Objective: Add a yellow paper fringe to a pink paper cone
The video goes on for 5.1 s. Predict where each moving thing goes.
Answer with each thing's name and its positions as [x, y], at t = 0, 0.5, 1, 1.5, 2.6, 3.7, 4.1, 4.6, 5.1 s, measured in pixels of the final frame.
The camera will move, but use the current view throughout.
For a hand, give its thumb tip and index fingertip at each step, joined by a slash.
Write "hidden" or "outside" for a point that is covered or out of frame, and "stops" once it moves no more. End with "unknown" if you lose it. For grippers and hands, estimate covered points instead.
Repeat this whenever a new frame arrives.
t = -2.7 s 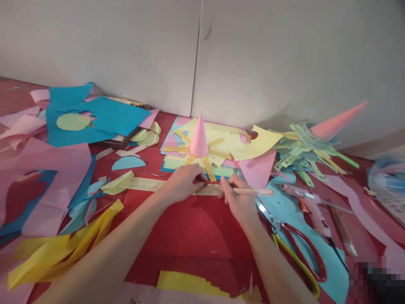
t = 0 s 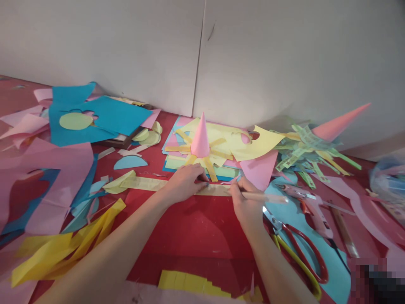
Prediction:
wooden pencil: [258, 197] [256, 191] [253, 191] [254, 192] [257, 192] [260, 191] [258, 189] stops
right hand: [231, 182]/[239, 197] [234, 180]/[242, 195] [233, 182]/[239, 196] [233, 181]/[240, 195] [235, 183]/[243, 197] [242, 175]/[239, 191] [234, 177]/[241, 195] [236, 180]/[242, 195] [235, 182]/[241, 195]

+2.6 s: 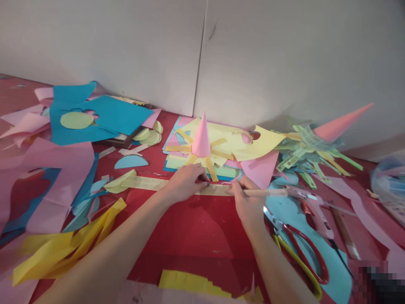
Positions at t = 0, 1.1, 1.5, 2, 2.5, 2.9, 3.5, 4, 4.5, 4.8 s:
wooden pencil: [258, 193] [261, 192] [259, 189] [259, 189] [258, 188] [260, 188] [275, 197] [254, 196] [248, 171] [255, 162]
left hand: [206, 183]/[205, 184] [206, 183]/[205, 184] [207, 184]/[205, 184] [207, 184]/[205, 184] [207, 184]/[204, 184] [207, 184]/[205, 184] [206, 184]/[205, 184] [206, 181]/[205, 184] [207, 174]/[204, 179] [206, 171]/[204, 176]
right hand: [236, 182]/[244, 197] [243, 175]/[239, 191] [235, 177]/[242, 195] [237, 180]/[243, 195] [236, 182]/[242, 195] [238, 181]/[241, 195] [248, 174]/[249, 193] [251, 173]/[249, 166] [250, 177]/[262, 162] [247, 176]/[255, 162]

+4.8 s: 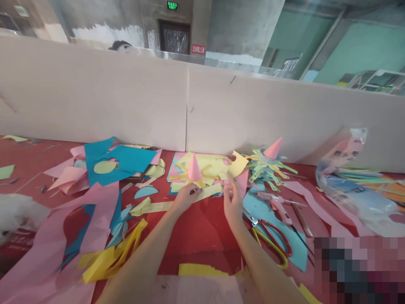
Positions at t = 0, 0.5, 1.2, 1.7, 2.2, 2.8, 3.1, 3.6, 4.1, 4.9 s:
pale yellow paper strip: [173, 204] [188, 199] [204, 186] [197, 188] [194, 188] [190, 187] [191, 185] [190, 187] [188, 191] [198, 187]
left hand: [201, 190]/[200, 194] [192, 180]/[193, 185] [208, 198]/[211, 205] [205, 195]/[200, 208] [209, 197]/[206, 201] [192, 188]/[192, 188] [189, 188]/[188, 188] [195, 188]/[195, 189] [200, 191]/[200, 191] [185, 186]/[187, 181]
right hand: [226, 188]/[231, 179] [225, 188]/[222, 192] [234, 187]/[230, 191] [226, 187]/[221, 195] [221, 188]/[217, 195] [228, 187]/[224, 195] [231, 188]/[226, 194] [221, 189]/[215, 195] [215, 192]/[213, 197] [236, 188]/[233, 190]

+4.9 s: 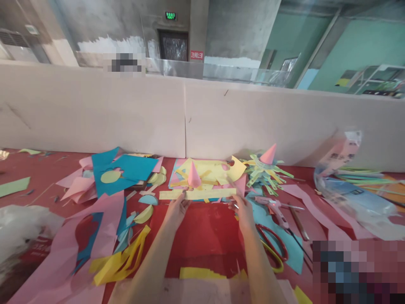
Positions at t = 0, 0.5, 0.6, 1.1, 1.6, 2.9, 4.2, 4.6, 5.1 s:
pale yellow paper strip: [197, 194] [200, 193] [201, 193] [209, 193] [214, 194] [216, 192] [206, 190] [204, 186] [203, 187]
left hand: [185, 193]/[187, 188] [172, 188]/[177, 182] [171, 188]/[176, 182] [176, 189]/[183, 181] [182, 193]/[186, 187] [179, 192]/[182, 192] [187, 192]/[204, 191] [173, 188]/[186, 181] [171, 188]/[183, 181]
right hand: [233, 194]/[231, 196] [236, 195]/[234, 196] [236, 195]/[234, 195] [243, 196]/[243, 195] [248, 197]/[250, 195] [251, 198]/[252, 195] [231, 193]/[228, 184] [231, 194]/[227, 186] [235, 194]/[233, 186]

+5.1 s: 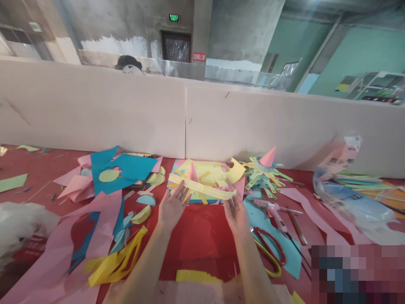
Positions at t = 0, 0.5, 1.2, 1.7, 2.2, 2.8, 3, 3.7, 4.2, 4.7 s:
pale yellow paper strip: [202, 188] [210, 190] [211, 191] [209, 202] [200, 235] [208, 244] [208, 244] [208, 245] [208, 246] [201, 197]
left hand: [170, 189]/[182, 181] [169, 188]/[180, 181] [167, 188]/[179, 181] [178, 192]/[180, 190] [192, 207]/[198, 196] [201, 225]/[208, 212] [201, 223]/[207, 209] [202, 222]/[207, 215] [203, 224]/[205, 223] [192, 196]/[193, 197]
right hand: [233, 196]/[232, 188] [237, 197]/[238, 193] [238, 197]/[238, 194] [240, 196]/[241, 194] [217, 213]/[212, 194] unknown

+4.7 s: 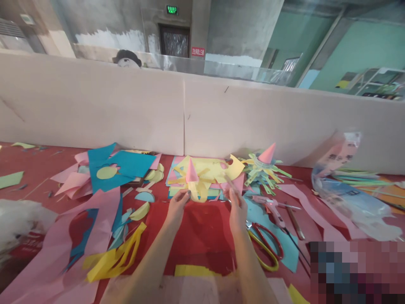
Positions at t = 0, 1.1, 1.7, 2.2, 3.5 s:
pale yellow paper strip: [199, 193] [202, 197] [203, 199] [200, 194] [188, 218]
left hand: [191, 193]/[192, 194] [200, 199]/[200, 199] [201, 199]/[201, 198] [192, 195]/[193, 199] [179, 196]/[176, 203]
right hand: [230, 190]/[224, 192] [207, 200]/[205, 202] [208, 199]/[206, 200] [211, 201]/[210, 198] [205, 193]/[203, 194]

